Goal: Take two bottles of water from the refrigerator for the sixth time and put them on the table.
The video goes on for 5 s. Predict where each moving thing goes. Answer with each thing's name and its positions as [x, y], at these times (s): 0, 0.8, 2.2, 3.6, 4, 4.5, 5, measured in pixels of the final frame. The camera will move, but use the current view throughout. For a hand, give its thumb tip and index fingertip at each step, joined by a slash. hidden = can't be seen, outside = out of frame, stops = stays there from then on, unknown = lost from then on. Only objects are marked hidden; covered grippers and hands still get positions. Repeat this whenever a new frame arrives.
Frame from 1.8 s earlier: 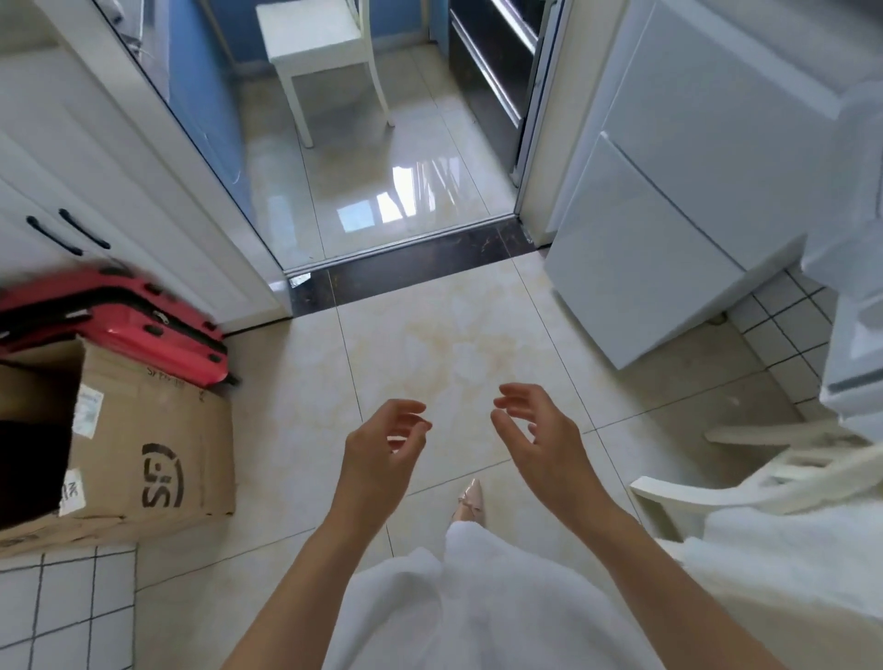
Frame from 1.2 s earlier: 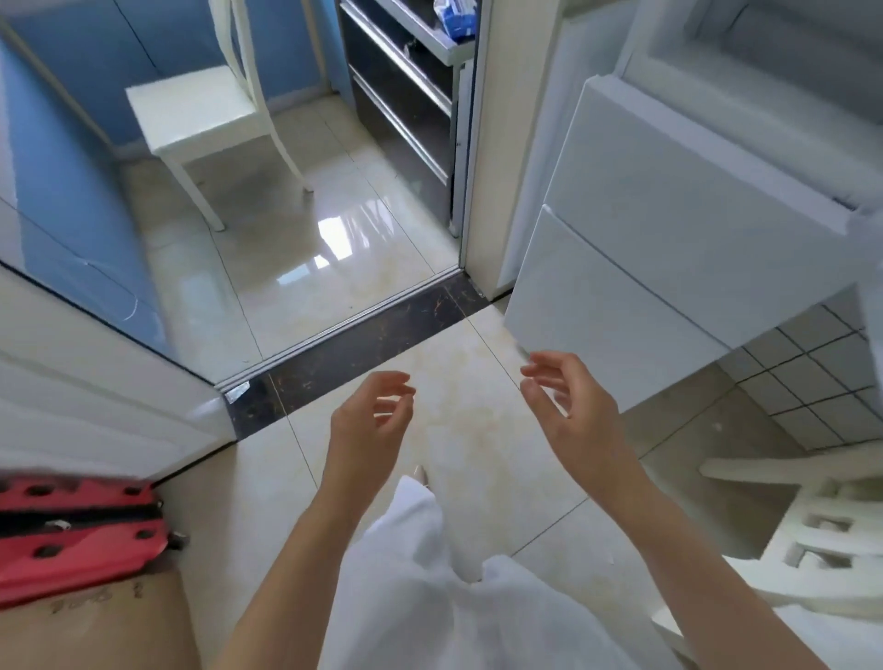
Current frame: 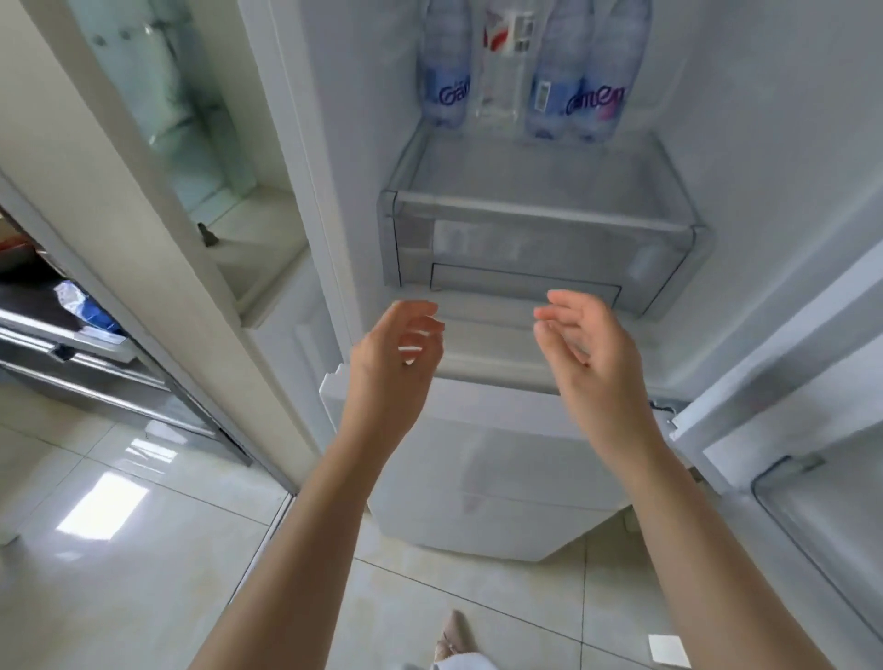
blue-capped Ganten water bottle: [446, 66] [446, 66] [444, 81] [627, 650] outside outside outside
blue-capped Ganten water bottle: [611, 72] [611, 72] [634, 78] outside hidden hidden hidden
left hand: [432, 336]/[440, 314] [484, 100]/[463, 76] [486, 85]/[446, 86] outside/[622, 667] outside unknown
right hand: [541, 320]/[547, 295] [583, 86]/[600, 75] [598, 93]/[646, 76] outside unknown

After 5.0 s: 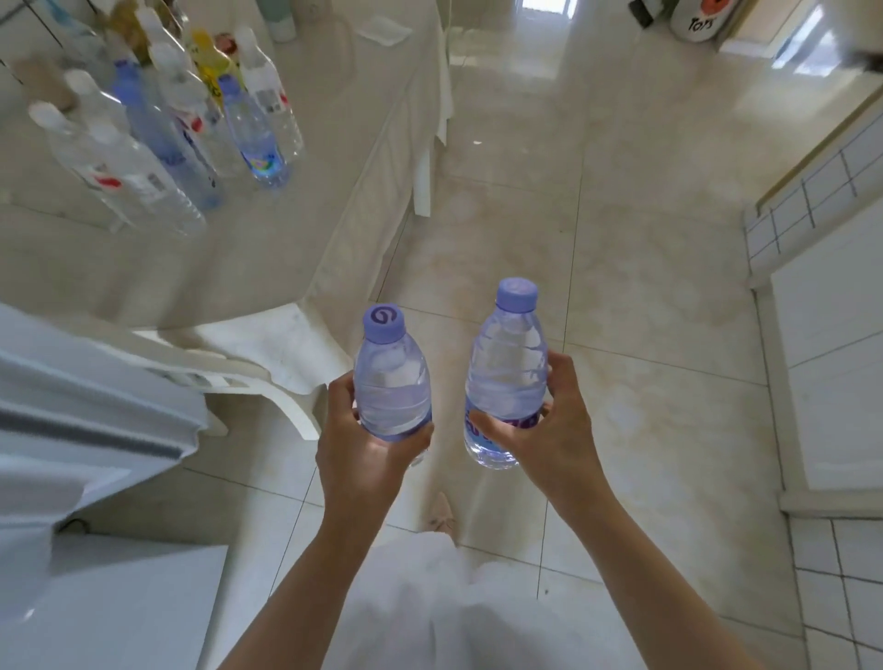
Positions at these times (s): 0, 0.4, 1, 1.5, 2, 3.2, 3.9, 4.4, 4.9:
blue-capped Ganten water bottle: [392, 383] [381, 288] [336, 214] [241, 214] [206, 223] stops
blue-capped Ganten water bottle: [506, 376] [477, 248] [406, 105] [272, 106] [201, 131] [216, 156] [220, 153] [220, 153] hidden
left hand: [439, 427]/[373, 381] [421, 299]/[365, 270] [384, 183]/[328, 184] [272, 170]/[222, 184] [225, 183]/[177, 195] [221, 188]/[164, 181] [259, 192]/[234, 189] [389, 271]/[371, 260] [536, 495]/[524, 498]
right hand: [467, 415]/[522, 349] [450, 290]/[485, 235] [408, 143]/[407, 104] [283, 143]/[269, 101] [211, 156]/[215, 139] [217, 180]/[214, 149] [277, 160]/[261, 147] [372, 220]/[354, 224] [463, 436]/[445, 449]

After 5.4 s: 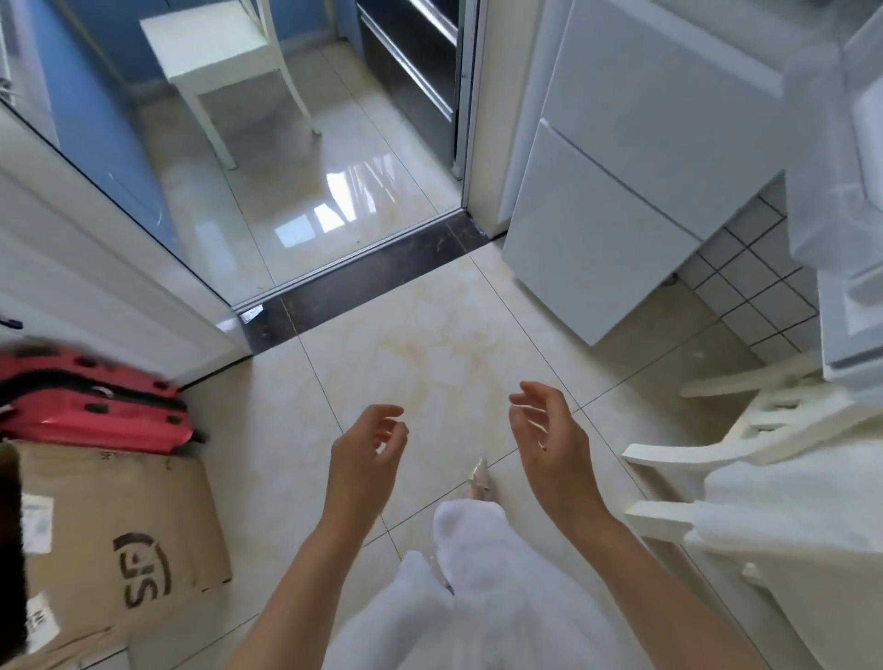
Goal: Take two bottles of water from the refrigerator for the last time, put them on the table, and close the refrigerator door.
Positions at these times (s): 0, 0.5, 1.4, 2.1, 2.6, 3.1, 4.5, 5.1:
white-capped clear bottle with red label: hidden hidden outside outside outside outside outside [733, 137]
blue-capped water bottle with barcode label: hidden hidden outside outside outside outside outside [722, 164]
left hand: [398, 427]/[404, 414] [430, 227]/[436, 216] outside outside outside outside outside [666, 59]/[705, 15]
right hand: [515, 409]/[517, 386] [521, 208]/[529, 192] outside outside outside outside outside [663, 52]/[730, 76]

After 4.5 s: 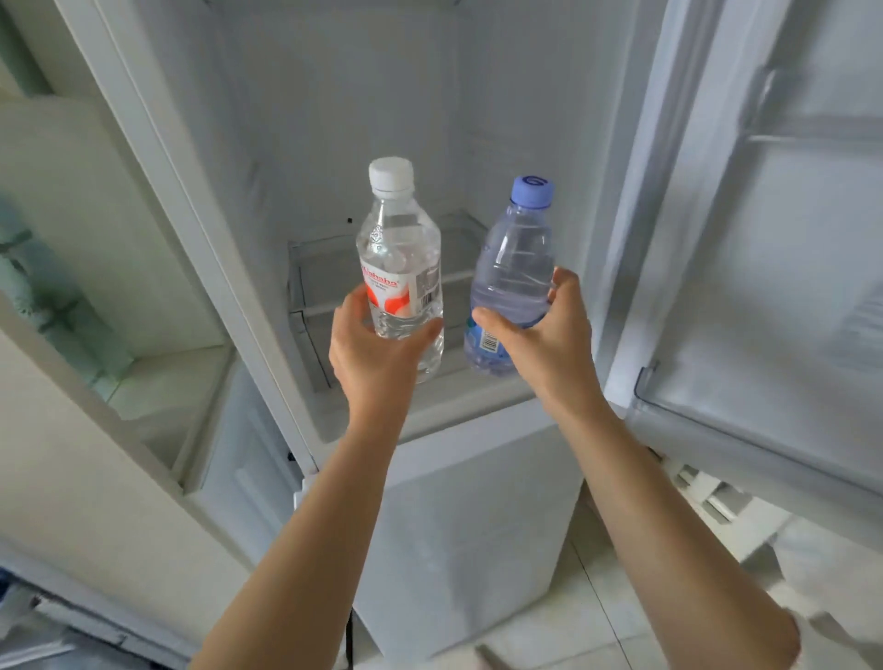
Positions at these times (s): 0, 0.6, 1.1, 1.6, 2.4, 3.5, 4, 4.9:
white-capped clear bottle with red label: [400, 267] [721, 539] outside outside outside outside outside outside
blue-capped water bottle with barcode label: [512, 276] outside outside outside outside outside outside outside
left hand: [442, 322]/[390, 295] outside/[766, 595] outside outside outside outside outside outside
right hand: [476, 311]/[527, 273] outside outside outside outside outside outside outside

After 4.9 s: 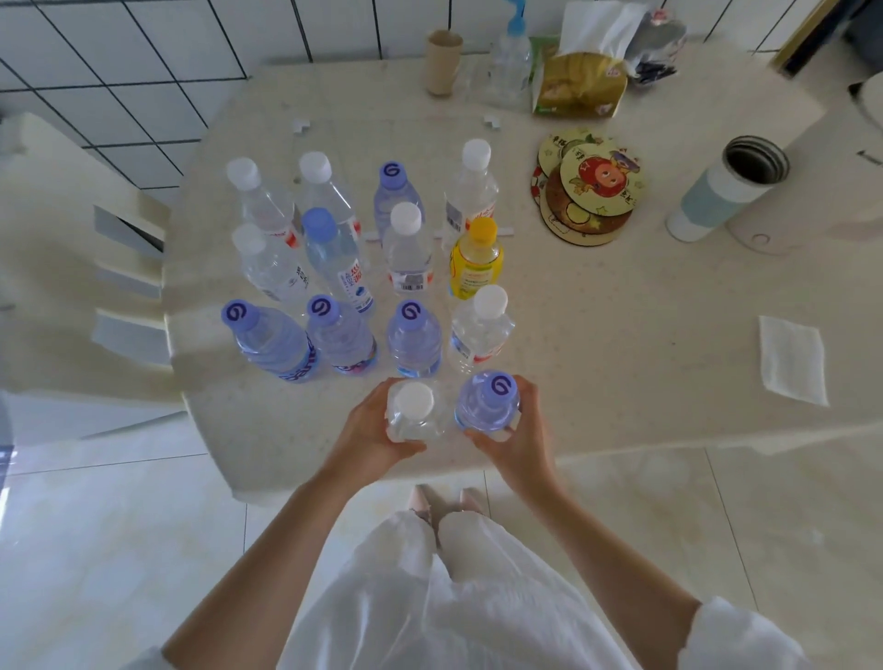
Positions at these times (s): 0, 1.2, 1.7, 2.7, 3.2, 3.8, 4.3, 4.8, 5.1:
blue-capped water bottle with barcode label: [487, 403] [487, 329] [487, 329] [487, 329] hidden hidden hidden hidden hidden
left hand: [424, 451]/[411, 388] [354, 669]/[360, 652] outside outside outside outside outside outside outside
right hand: [465, 436]/[499, 387] [463, 600]/[459, 572] outside unknown

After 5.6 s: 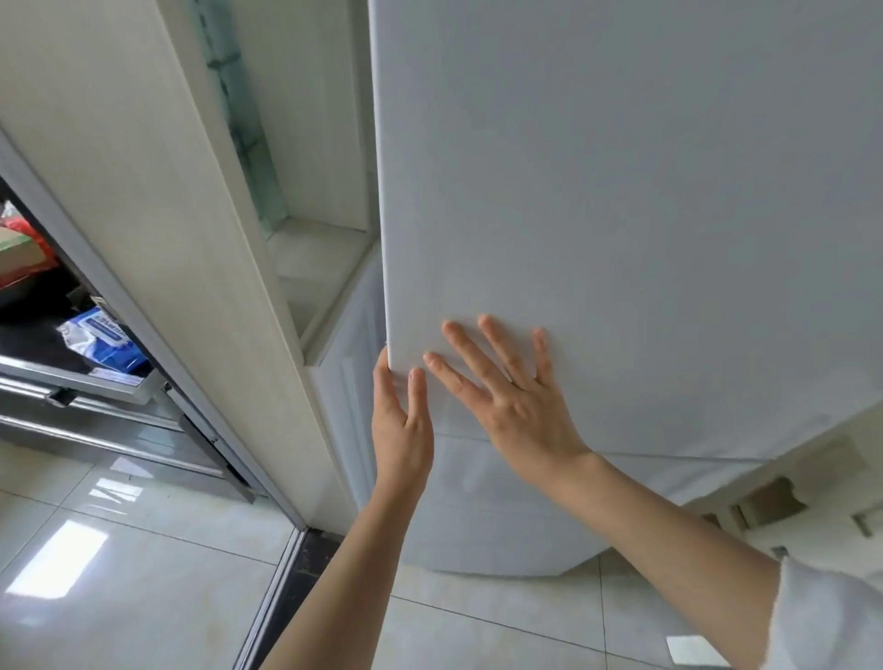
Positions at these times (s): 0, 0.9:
white upper refrigerator door: [628, 228] [661, 264]
left hand: [420, 367]/[404, 343] [411, 433]/[397, 392]
right hand: [510, 376]/[439, 343] [514, 434]/[476, 382]

